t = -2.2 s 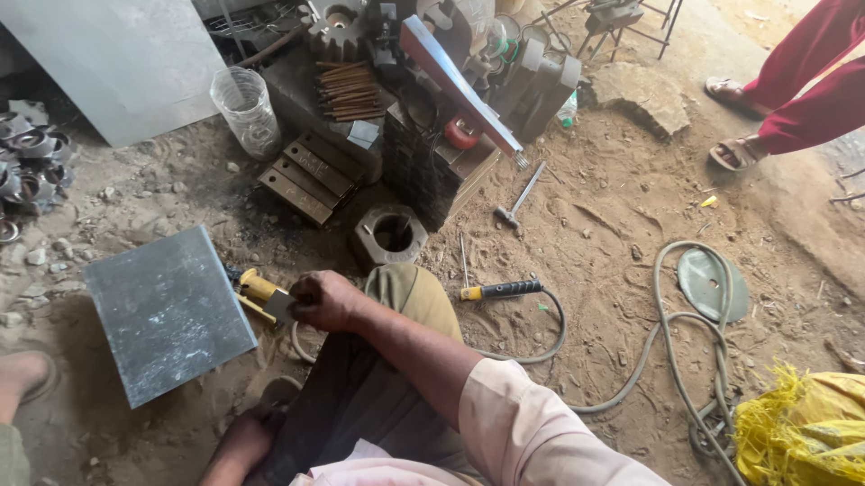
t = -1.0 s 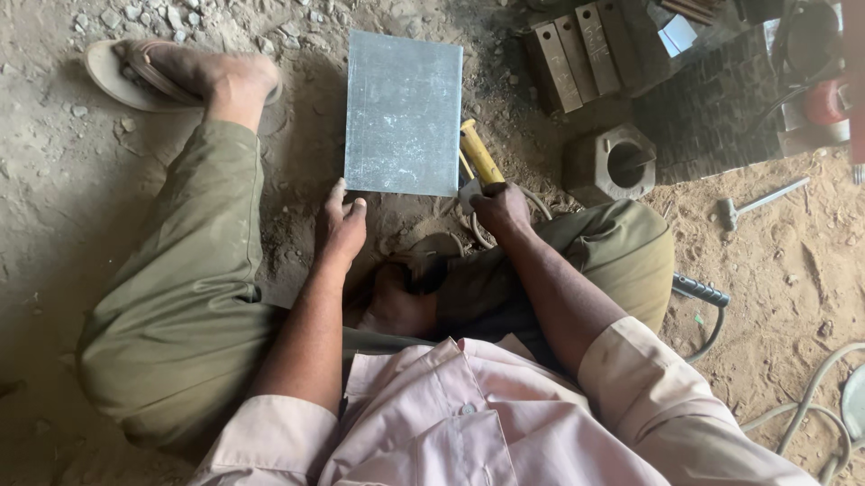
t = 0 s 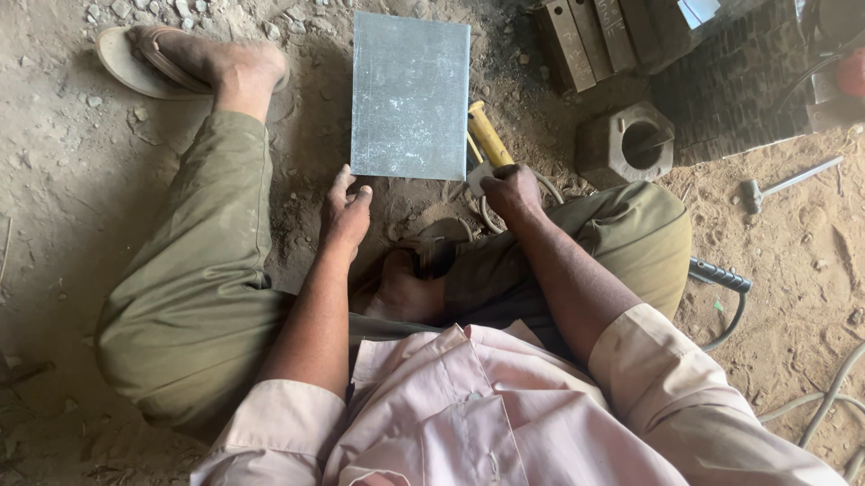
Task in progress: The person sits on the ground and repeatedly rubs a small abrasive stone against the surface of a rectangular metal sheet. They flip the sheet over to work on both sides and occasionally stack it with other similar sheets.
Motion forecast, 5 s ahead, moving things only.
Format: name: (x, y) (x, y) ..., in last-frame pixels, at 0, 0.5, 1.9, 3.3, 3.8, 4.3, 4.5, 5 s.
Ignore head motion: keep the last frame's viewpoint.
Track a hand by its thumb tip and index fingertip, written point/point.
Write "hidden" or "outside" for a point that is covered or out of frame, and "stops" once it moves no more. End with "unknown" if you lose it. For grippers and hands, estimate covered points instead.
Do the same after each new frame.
rectangular metal sheet: (409, 96) (409, 96) (418, 114) (417, 110) (415, 112) stops
small square metal piece: (480, 177) (479, 179) (394, 189) (387, 182) (387, 183) (386, 184) (394, 189) (388, 184)
left hand: (368, 189)/(347, 165) (370, 190)/(351, 167) (366, 193)/(369, 189) (377, 203)/(372, 201) (377, 202)/(373, 202) (376, 205)/(367, 200) (378, 196)/(373, 204) (390, 181)/(389, 191)
right hand: (485, 183)/(488, 182) (482, 182)/(488, 183) (415, 207)/(407, 188) (397, 199)/(395, 165) (398, 202)/(397, 165) (397, 201)/(398, 166) (422, 168)/(411, 164) (393, 164)/(383, 162)

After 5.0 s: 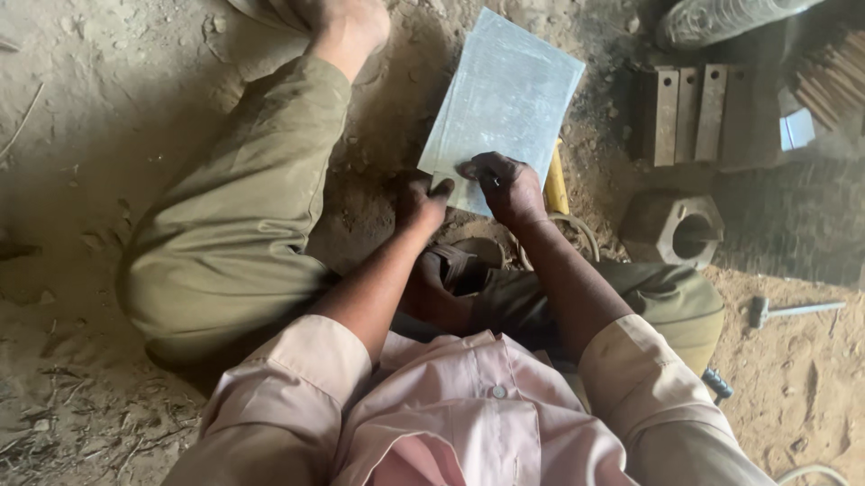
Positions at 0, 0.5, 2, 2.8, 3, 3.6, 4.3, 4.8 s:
rectangular metal sheet: (503, 132) (492, 122) (503, 122) (531, 177) (529, 175) (517, 166) stops
small square metal piece: (447, 184) (438, 174) (448, 180) (426, 157) (444, 185) stops
left hand: (452, 181)/(444, 190) (446, 176)/(439, 190) (459, 176)/(432, 173) (416, 155)/(422, 157) (434, 178)/(435, 180) (453, 189)/(441, 181) (424, 209)/(423, 194) (417, 204)/(422, 187)
right hand: (473, 172)/(464, 166) (452, 153)/(433, 157) (467, 228)/(466, 225) (583, 215)/(581, 221) (589, 211)/(585, 214) (588, 181)/(581, 176) (452, 212)/(462, 182) (454, 214)/(461, 180)

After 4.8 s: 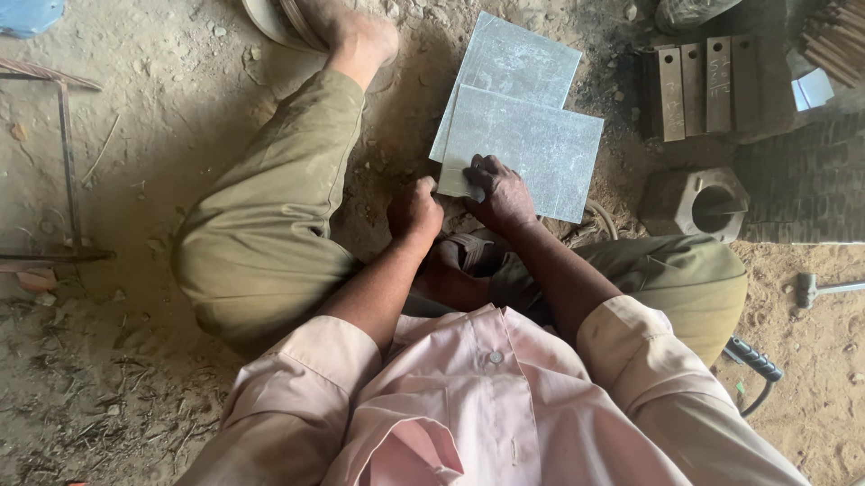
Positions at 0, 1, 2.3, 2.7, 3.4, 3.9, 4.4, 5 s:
rectangular metal sheet: (520, 153) (515, 148) (502, 140) (503, 144) (504, 152) (543, 140) (513, 148) (497, 131)
left hand: (429, 199)/(432, 183) (448, 171)/(431, 178) (445, 166)/(445, 180) (444, 168)/(437, 184) (451, 171)/(437, 180) (448, 167)/(452, 173) (442, 167)/(448, 177) (447, 176)/(448, 178)
right hand: (463, 204)/(467, 171) (495, 158)/(491, 132) (467, 161)/(466, 158) (458, 180)/(460, 179) (467, 220)/(467, 216) (527, 177)/(525, 188) (560, 159)/(552, 159) (523, 157)/(532, 146)

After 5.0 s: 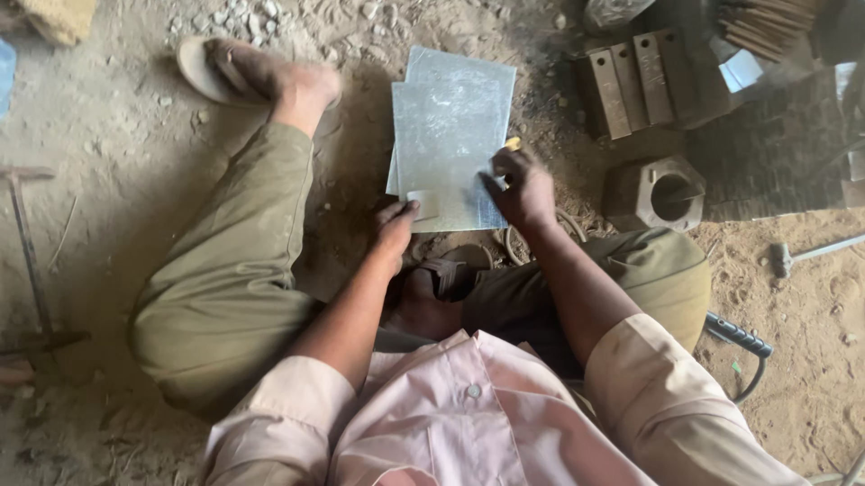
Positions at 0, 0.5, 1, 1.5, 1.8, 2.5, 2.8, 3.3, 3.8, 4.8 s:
left hand: (415, 206)/(417, 206) (396, 224)/(389, 201) (397, 238)/(392, 218) (393, 234)/(395, 219) (398, 235)/(399, 225) (408, 235)/(403, 231) (409, 234)/(405, 230) (406, 234)/(405, 229) (403, 231)/(402, 222) (405, 214)/(390, 210)
right hand: (479, 178)/(486, 165) (417, 226)/(422, 196) (418, 240)/(424, 193) (422, 235)/(426, 201) (432, 235)/(429, 204) (435, 235)/(435, 202) (433, 234)/(433, 203) (434, 233)/(434, 205) (438, 232)/(434, 200) (459, 179)/(445, 168)

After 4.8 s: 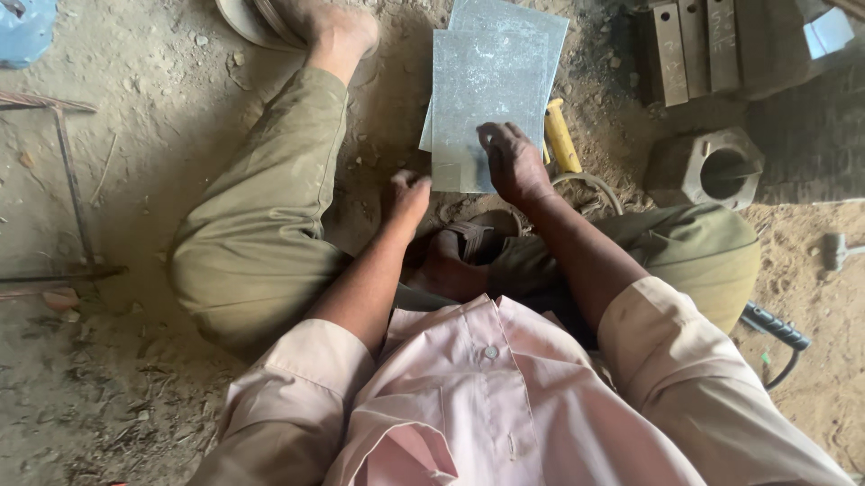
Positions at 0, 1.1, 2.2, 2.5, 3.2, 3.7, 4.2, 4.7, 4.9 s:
rectangular metal sheet: (488, 111) (455, 101) (465, 105) (470, 105) (522, 123) (512, 138) (502, 137) stops
small square metal piece: (450, 175) (430, 171) (439, 174) (439, 175) (423, 158) (453, 191) (445, 180) stops
left hand: (430, 179)/(415, 174) (435, 166)/(434, 174) (443, 168)/(438, 177) (443, 171)/(431, 182) (402, 151)/(412, 155) (441, 182)/(445, 182) (425, 195)/(415, 166) (420, 197)/(425, 182) (420, 195)/(425, 182)
right hand: (491, 144)/(477, 131) (436, 150)/(420, 156) (456, 160)/(461, 151) (464, 218)/(467, 205) (546, 175)/(554, 184) (598, 148)/(602, 149) (456, 206)/(458, 162) (458, 196)/(457, 164) (459, 196)/(459, 162)

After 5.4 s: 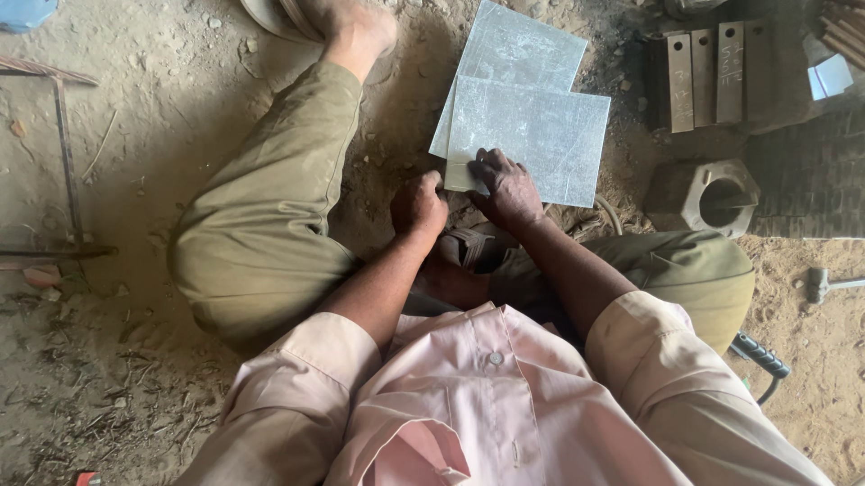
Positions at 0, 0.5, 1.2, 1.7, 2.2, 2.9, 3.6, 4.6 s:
rectangular metal sheet: (527, 140) (520, 136) (513, 129) (510, 126) (514, 129) (526, 131) (534, 141) outside
small square metal piece: (461, 175) (458, 173) (445, 168) (448, 168) (451, 171) (463, 168) hidden hidden
left hand: (433, 196)/(437, 178) (451, 174)/(444, 170) (453, 163)/(449, 167) (451, 163)/(447, 171) (457, 162)/(451, 172) (464, 162)/(459, 176) (478, 154)/(472, 158) outside
right hand: (469, 196)/(472, 162) (491, 144)/(485, 124) (443, 143)/(429, 146) (455, 146)/(434, 146) (466, 178)/(468, 175) (485, 178)/(484, 167) (630, 181)/(626, 174) unknown

